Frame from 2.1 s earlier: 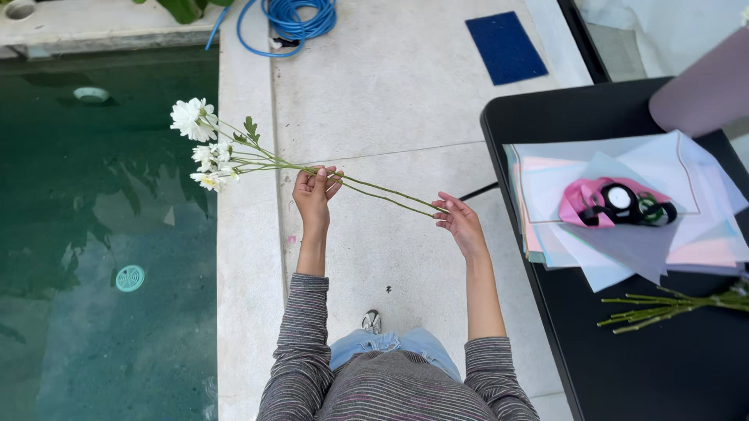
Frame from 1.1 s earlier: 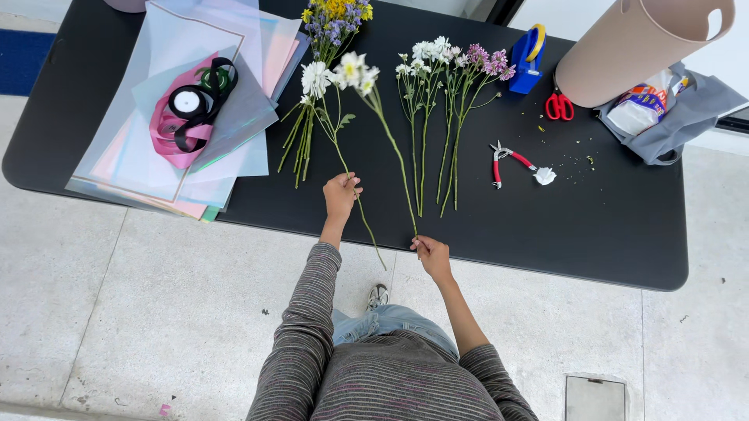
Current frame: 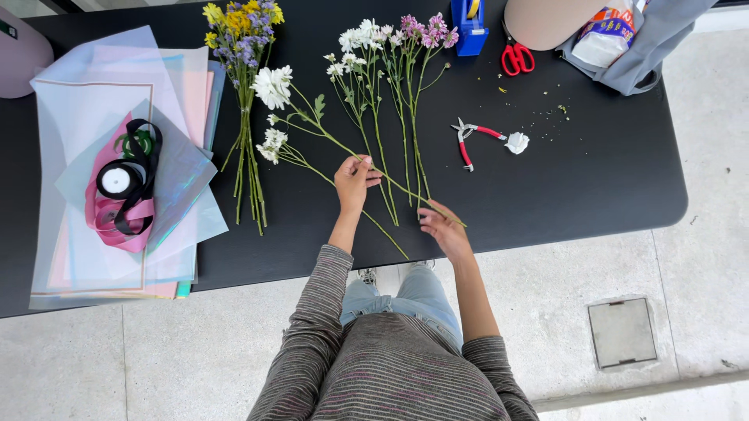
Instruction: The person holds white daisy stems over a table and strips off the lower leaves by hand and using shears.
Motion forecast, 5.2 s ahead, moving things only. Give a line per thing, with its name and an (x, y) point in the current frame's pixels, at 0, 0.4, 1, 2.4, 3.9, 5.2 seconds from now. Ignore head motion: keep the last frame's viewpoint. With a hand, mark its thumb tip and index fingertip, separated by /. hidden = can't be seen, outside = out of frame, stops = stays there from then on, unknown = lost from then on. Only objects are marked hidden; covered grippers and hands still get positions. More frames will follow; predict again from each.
white daisy stem with large bloom and leaf: (339, 144) (400, 116) (417, 76) (460, 33) (463, 60) (375, 98)
crumpled white tissue: (516, 143) (516, 143) (513, 148) (493, 165) (483, 146) (466, 215)
left hand: (368, 158)/(370, 157) (450, 148)/(450, 142) (460, 117)/(460, 103) (492, 91)/(499, 88) (491, 110)/(491, 105) (393, 127)/(394, 125)
right hand: (426, 219)/(428, 200) (491, 196)/(488, 188) (509, 166)/(507, 154) (496, 153)/(488, 169) (489, 133)/(477, 146) (466, 200)/(460, 208)

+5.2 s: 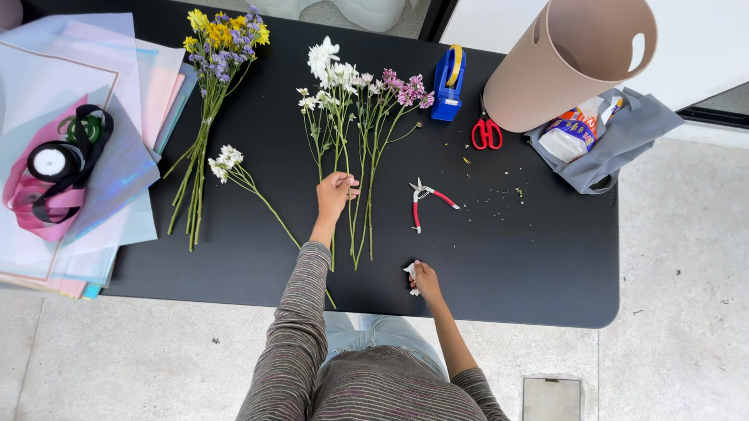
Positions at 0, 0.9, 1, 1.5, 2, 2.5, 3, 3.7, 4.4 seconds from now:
white daisy stem with small clustered blooms: (267, 205) (266, 204) (266, 207) (300, 191) (447, 217) (502, 202) (510, 209) (495, 197) (487, 198)
crumpled white tissue: (412, 276) (310, 246) (310, 248) (352, 251) (436, 254) (482, 280) (505, 289) hidden hidden
left hand: (351, 178)/(353, 175) (267, 199)/(260, 207) (267, 201)/(266, 205) (313, 194)/(315, 183) (447, 216)/(448, 207) (499, 212)/(503, 205) (504, 230)/(507, 221) (504, 221)/(507, 217) (504, 231)/(510, 225)
right hand: (416, 261)/(409, 267) (312, 243)/(314, 232) (312, 247)/(313, 237) (364, 246)/(361, 235) (449, 241)/(432, 245) (493, 267)/(478, 279) (515, 275)/(502, 288) (529, 273)/(521, 287) (540, 276)/(523, 292)

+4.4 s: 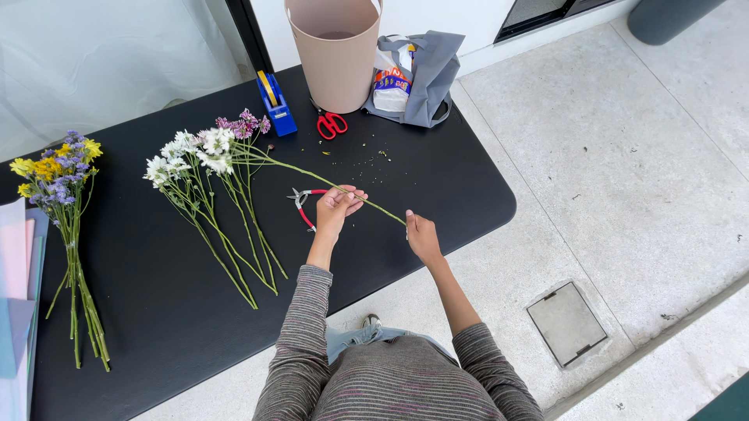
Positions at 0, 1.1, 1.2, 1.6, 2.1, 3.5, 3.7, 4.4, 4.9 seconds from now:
white daisy stem with small clustered blooms: (307, 174) (330, 188) (329, 183) (326, 159) (318, 159) (262, 158) (238, 173) (212, 218) hidden
crumpled white tissue: hidden hidden hidden hidden (395, 227) (331, 262) (288, 260) (266, 286) (315, 239)
left hand: (352, 193)/(354, 186) (365, 196)/(377, 196) (356, 190)/(368, 192) (359, 184)/(364, 179) (353, 180)/(355, 174) (291, 205)/(294, 199) (263, 223)/(267, 218) (239, 262)/(238, 256) (189, 293)/(199, 288)
right hand: (409, 212)/(409, 233) (383, 200)/(387, 214) (384, 202)/(388, 214) (398, 207)/(402, 226) (396, 211)/(397, 231) (313, 236)/(310, 246) (277, 261)/(281, 260) (257, 287)/(261, 286) (313, 240)/(320, 233)

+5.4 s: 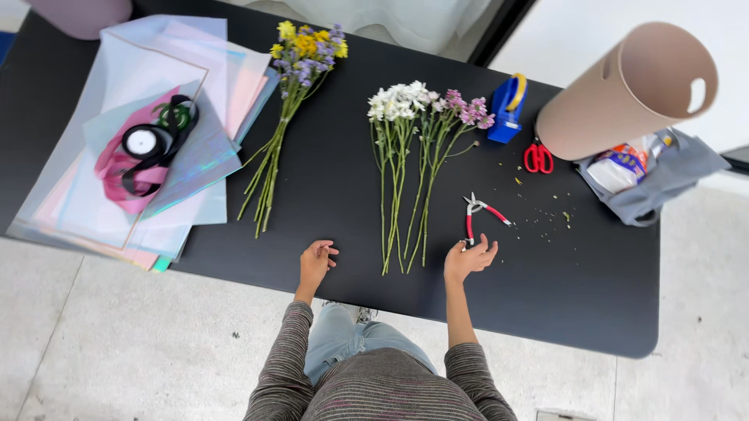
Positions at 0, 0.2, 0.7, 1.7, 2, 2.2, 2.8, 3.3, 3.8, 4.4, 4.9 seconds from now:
left hand: (325, 247)/(332, 244) (290, 253)/(298, 248) (98, 275)/(106, 266) outside outside outside outside outside outside outside outside
right hand: (463, 243)/(483, 235) (409, 225)/(420, 208) (208, 186)/(200, 180) outside outside outside outside outside outside outside outside

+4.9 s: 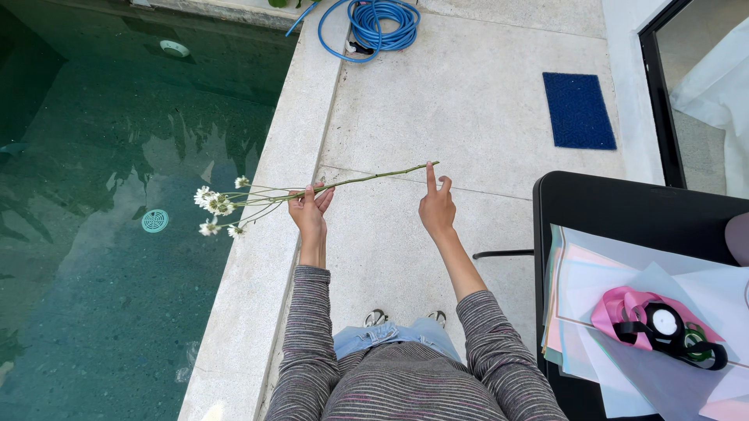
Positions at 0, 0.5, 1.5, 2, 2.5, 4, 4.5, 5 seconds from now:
long branching white daisy stem: (310, 191) (315, 196) (315, 190) (310, 193) (316, 192) (540, 382) outside outside
left hand: (308, 186)/(306, 190) (310, 192)/(308, 196) (323, 184)/(322, 185) (321, 182)/(319, 188) (319, 183)/(319, 191) (553, 379)/(541, 381) outside outside
right hand: (429, 199)/(430, 163) (428, 207)/(437, 172) (437, 201)/(458, 178) (429, 219)/(426, 199) (431, 211)/(439, 177) outside outside outside

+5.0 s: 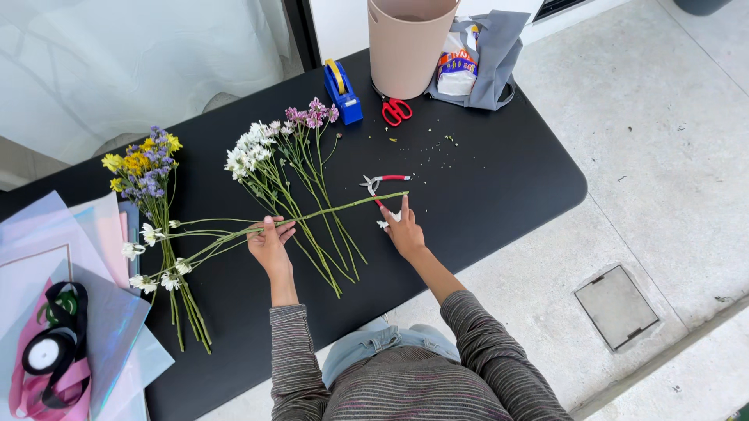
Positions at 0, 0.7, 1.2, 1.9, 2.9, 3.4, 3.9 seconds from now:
long branching white daisy stem: (269, 227) (312, 171) (360, 140) (367, 111) (355, 82) (401, 70) (404, 94)
crumpled white tissue: (390, 219) (440, 183) (418, 168) (435, 176) (435, 183) hidden hidden
left hand: (266, 216)/(268, 223) (319, 159)/(317, 169) (375, 129)/(375, 137) (413, 136)/(414, 133) (415, 130)/(419, 122) (435, 119)/(433, 114) (443, 136)/(448, 123)
right hand: (386, 229)/(383, 207) (451, 182)/(444, 175) (421, 162)/(424, 159) (439, 151)/(441, 170) (442, 156)/(436, 174) (439, 139)/(442, 164) (434, 145)/(440, 168)

